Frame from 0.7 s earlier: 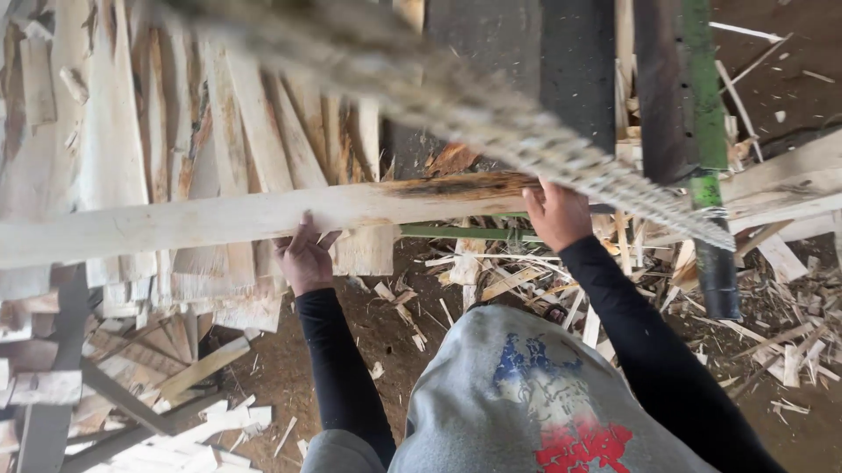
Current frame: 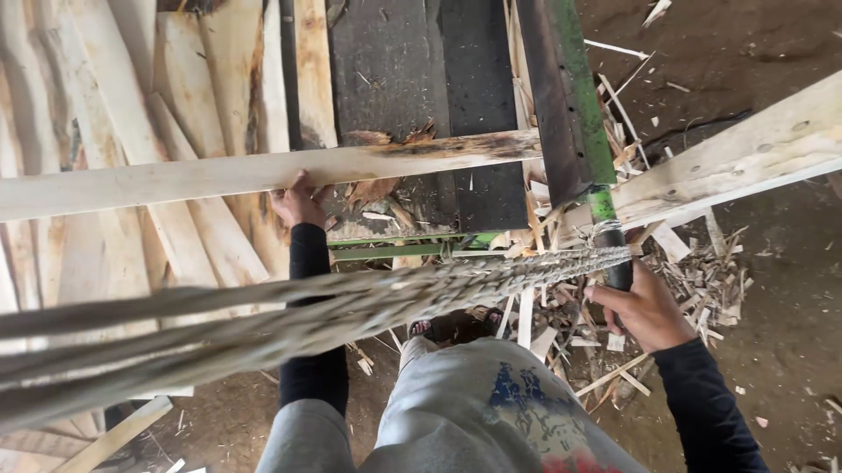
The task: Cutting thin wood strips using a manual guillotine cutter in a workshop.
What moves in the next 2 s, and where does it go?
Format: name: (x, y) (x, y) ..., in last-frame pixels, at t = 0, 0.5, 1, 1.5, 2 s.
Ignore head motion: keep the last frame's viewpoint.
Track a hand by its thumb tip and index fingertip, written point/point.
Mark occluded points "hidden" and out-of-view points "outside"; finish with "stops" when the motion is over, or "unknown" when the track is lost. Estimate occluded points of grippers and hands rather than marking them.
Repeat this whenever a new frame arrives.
long pale wood strip with dark-stained end: (263, 173) (257, 173) (240, 195) (251, 181) (86, 76)
green guillotine blade arm with black handle: (579, 112) (539, 133) (586, 109) (578, 10) (578, 10)
left hand: (303, 172)/(286, 169) (307, 170)/(297, 165) (310, 214)/(290, 206) (317, 228)/(282, 215) (192, 181)/(124, 160)
right hand: (590, 289)/(599, 275) (549, 297)/(560, 286) (639, 241)/(616, 243) (491, 305)/(486, 297) (298, 208)/(296, 187)

